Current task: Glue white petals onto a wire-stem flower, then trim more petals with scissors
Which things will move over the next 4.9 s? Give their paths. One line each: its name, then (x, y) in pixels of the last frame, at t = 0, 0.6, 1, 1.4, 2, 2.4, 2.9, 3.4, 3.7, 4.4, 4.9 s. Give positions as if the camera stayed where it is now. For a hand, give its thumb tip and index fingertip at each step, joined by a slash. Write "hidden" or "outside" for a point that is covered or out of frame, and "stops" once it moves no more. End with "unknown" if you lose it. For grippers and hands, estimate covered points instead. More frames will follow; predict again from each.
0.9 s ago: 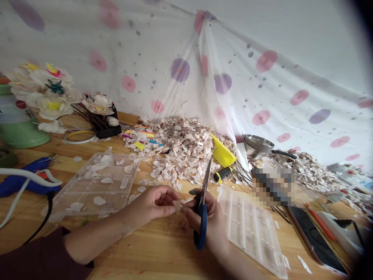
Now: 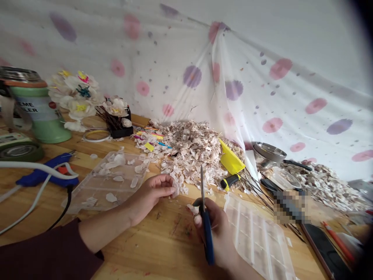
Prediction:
blue-handled scissors: (205, 214) (188, 218) (188, 218) (189, 220) (189, 218) (190, 219) (196, 215) (201, 215) (204, 213) (211, 208) (212, 207)
white petal: (175, 189) (175, 186) (174, 186) (174, 187) (174, 189) (173, 190) (173, 190) (182, 202) (186, 210) (188, 210) (189, 211)
left hand: (179, 189)/(175, 189) (177, 186)/(174, 184) (177, 188)/(175, 186) (177, 189)/(176, 188) (177, 187)/(177, 189) (177, 187)/(176, 190) (177, 186)/(175, 189) (183, 198)/(179, 199) (184, 207)/(181, 206) (187, 217)/(185, 215) (186, 213)/(183, 215)
right hand: (191, 215)/(192, 211) (180, 233)/(183, 219) (179, 233)/(180, 212) (180, 231)/(181, 216) (181, 227)/(183, 220) (182, 225)/(182, 217) (185, 218)/(188, 215) (182, 218)/(189, 204) (185, 217)/(192, 201) (194, 207)/(200, 197) (194, 206)/(200, 196)

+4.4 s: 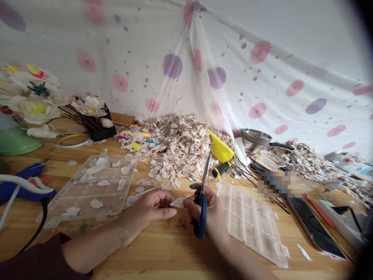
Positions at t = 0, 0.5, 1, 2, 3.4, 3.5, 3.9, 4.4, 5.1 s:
blue-handled scissors: (202, 198) (202, 197) (205, 195) (202, 195) (184, 213) (184, 212) stops
white petal: (178, 203) (180, 204) (181, 201) (180, 203) (164, 191) (164, 190) (168, 187) stops
left hand: (178, 210)/(176, 209) (177, 207)/(174, 209) (176, 205)/(174, 206) (173, 203)/(167, 208) (166, 186)/(165, 190) (166, 186)/(166, 190) (167, 188)/(166, 184) (166, 188)/(165, 184) (166, 185)/(166, 187)
right hand: (184, 200)/(191, 189) (184, 199)/(190, 188) (185, 197)/(193, 187) (185, 196)/(190, 188) (177, 222)/(182, 213) (178, 220)/(183, 212) (178, 219)/(181, 208) (176, 219)/(181, 211) (180, 210)/(178, 209)

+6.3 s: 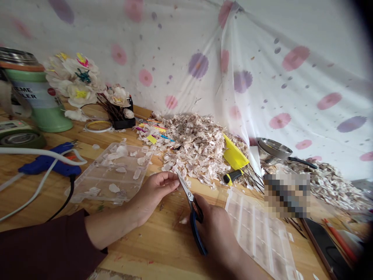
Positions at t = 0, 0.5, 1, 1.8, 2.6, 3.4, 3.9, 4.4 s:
blue-handled scissors: (193, 208) (202, 205) (208, 204) (211, 201) (208, 206) (208, 205) (210, 203) (217, 198)
white petal: (181, 182) (181, 192) (183, 194) (192, 204) (190, 205) (186, 190) hidden hidden
left hand: (182, 180)/(182, 182) (184, 186)/(183, 185) (185, 196)/(185, 187) (181, 206)/(194, 198) (188, 199)/(189, 190) (183, 187)/(183, 180) (125, 129)/(130, 129) unknown
right hand: (191, 212)/(188, 206) (191, 203)/(194, 202) (192, 203)/(197, 195) (193, 206)/(199, 193) (189, 209)/(197, 196) (189, 209)/(195, 196) (192, 204)/(197, 195) (199, 196)/(205, 189)

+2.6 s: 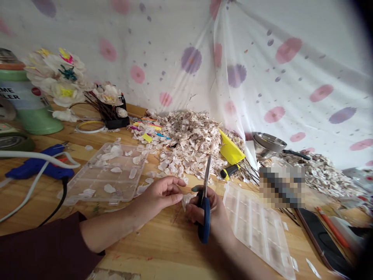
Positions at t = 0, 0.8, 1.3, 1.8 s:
blue-handled scissors: (205, 201) (205, 200) (206, 198) (213, 192)
white petal: (187, 201) (182, 187) hidden hidden
left hand: (185, 196)/(186, 187) (179, 184)/(180, 177) (117, 128)/(122, 128) unknown
right hand: (185, 205)/(193, 192) (186, 205)/(192, 192) (188, 200)/(194, 191) (196, 192)/(202, 185)

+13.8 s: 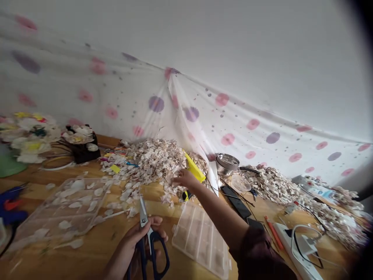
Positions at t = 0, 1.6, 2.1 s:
blue-handled scissors: (148, 237) outside (136, 239)
left hand: (152, 221)/(158, 219) outside (105, 231)/(128, 226)
right hand: (178, 167)/(177, 168) outside (126, 253)/(147, 234)

